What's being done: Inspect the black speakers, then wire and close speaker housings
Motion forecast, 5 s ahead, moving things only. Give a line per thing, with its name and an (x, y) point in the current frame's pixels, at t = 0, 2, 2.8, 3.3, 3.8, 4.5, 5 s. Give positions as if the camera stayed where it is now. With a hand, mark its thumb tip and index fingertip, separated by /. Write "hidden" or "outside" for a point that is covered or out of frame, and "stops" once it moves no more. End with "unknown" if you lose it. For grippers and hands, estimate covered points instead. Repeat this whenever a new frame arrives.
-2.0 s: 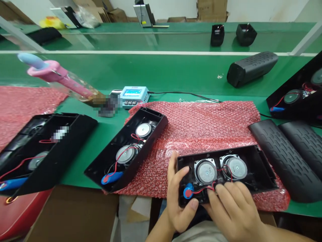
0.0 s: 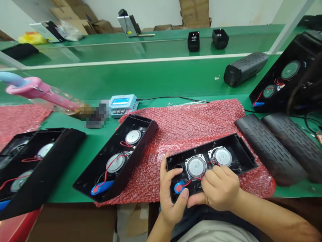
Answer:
black speaker housing with drivers and battery: (211, 166) (205, 170) (193, 182) (194, 189) (193, 190) (208, 180) (150, 184)
black patterned speaker cover: (269, 149) hidden (215, 147) (209, 155) (210, 158) (207, 158) (202, 151)
black patterned speaker cover: (296, 145) (296, 145) (296, 145) hidden hidden (297, 145) outside
left hand: (183, 185)/(182, 171) (194, 184)/(199, 173) (193, 182)/(188, 176) (185, 195)/(165, 160) (186, 199)/(161, 164) (179, 179)/(165, 161) (153, 191)/(130, 182)

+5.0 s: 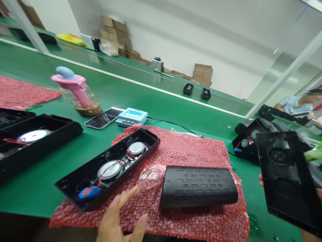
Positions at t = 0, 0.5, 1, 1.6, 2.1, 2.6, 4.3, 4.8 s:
black speaker housing with drivers and battery: (199, 204) (199, 204) (199, 204) (199, 204) (199, 204) (199, 204) (200, 181) (201, 175)
black speaker housing with drivers and battery: (111, 169) (111, 169) (113, 181) (111, 181) (112, 183) (120, 169) hidden (108, 161)
black patterned speaker cover: (199, 186) (199, 186) (199, 186) (199, 186) (199, 186) (199, 186) (201, 171) (202, 166)
black patterned speaker cover: (289, 178) (200, 104) (94, 175) (95, 175) (98, 175) (119, 158) hidden (115, 147)
left hand: (142, 211)/(128, 192) (109, 204)/(21, 219) (115, 205)/(31, 199) (101, 211)/(32, 197) (96, 207)/(53, 186) (119, 179)/(100, 152) unknown
right hand: outside/(267, 169) (194, 131)/(195, 122) (142, 150)/(95, 152) (143, 155)/(100, 154) (143, 157)/(106, 153) (141, 162)/(113, 145) (202, 178)/(194, 164) (193, 169)/(188, 158)

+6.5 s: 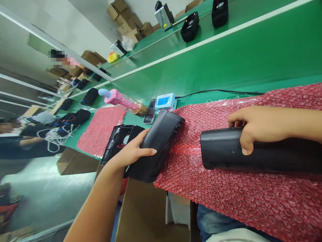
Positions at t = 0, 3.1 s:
black speaker housing with drivers and battery: (262, 155) (251, 155)
black patterned speaker cover: (262, 141) (248, 139)
right hand: (242, 147)/(234, 136) (266, 154)/(247, 127)

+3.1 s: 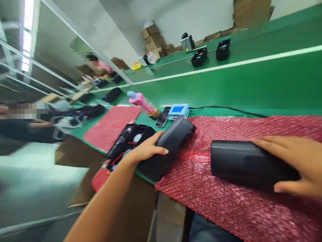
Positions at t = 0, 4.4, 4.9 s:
black speaker housing with drivers and battery: (169, 151) (188, 157) (192, 44)
black patterned speaker cover: (254, 153) hidden (262, 155)
black patterned speaker cover: (165, 144) (185, 151) (198, 30)
left hand: (169, 151)/(169, 134) (185, 169)/(178, 131) (204, 68)/(185, 24)

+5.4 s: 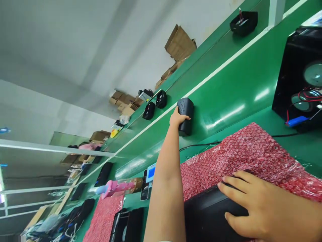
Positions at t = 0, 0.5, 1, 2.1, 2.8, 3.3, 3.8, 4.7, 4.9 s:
black speaker housing with drivers and battery: (221, 222) (222, 229) (219, 191) (225, 228) (223, 232) (225, 230) outside (224, 216) (223, 218)
black speaker housing with drivers and battery: (185, 120) (163, 159) stops
black patterned speaker cover: (219, 205) (218, 207) (219, 185) (218, 204) (217, 206) (222, 216) (219, 227) (217, 196) (216, 196)
black patterned speaker cover: (185, 113) (159, 146) stops
left hand: (189, 118)/(175, 105) (199, 176)/(201, 159) (213, 192)/(217, 172) outside/(214, 180) (214, 236)/(217, 186) outside/(221, 189) unknown
right hand: (230, 225)/(222, 219) (257, 240)/(225, 220) (231, 222)/(221, 199) (262, 232)/(215, 205) (257, 232)/(215, 207) (232, 241)/(216, 232) outside/(211, 234) (257, 238)/(214, 203) (258, 238)/(214, 203)

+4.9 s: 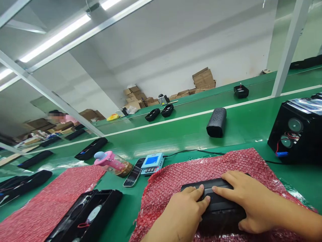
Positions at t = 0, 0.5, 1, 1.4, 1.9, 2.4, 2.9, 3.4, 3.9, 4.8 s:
left hand: (199, 219)/(210, 198) (201, 217)/(210, 198) (201, 218)/(211, 196) (201, 220)/(206, 196) (208, 224)/(208, 203) (208, 217)/(204, 213) (211, 219)/(209, 202) (210, 214)/(208, 205) stops
right hand: (245, 227)/(214, 192) (241, 221)/(212, 190) (246, 216)/(206, 197) (244, 219)/(206, 198) (234, 232)/(208, 198) (235, 223)/(207, 201) (231, 219)/(207, 202) (232, 221)/(207, 201) (233, 220)/(207, 201) (230, 218)/(209, 202)

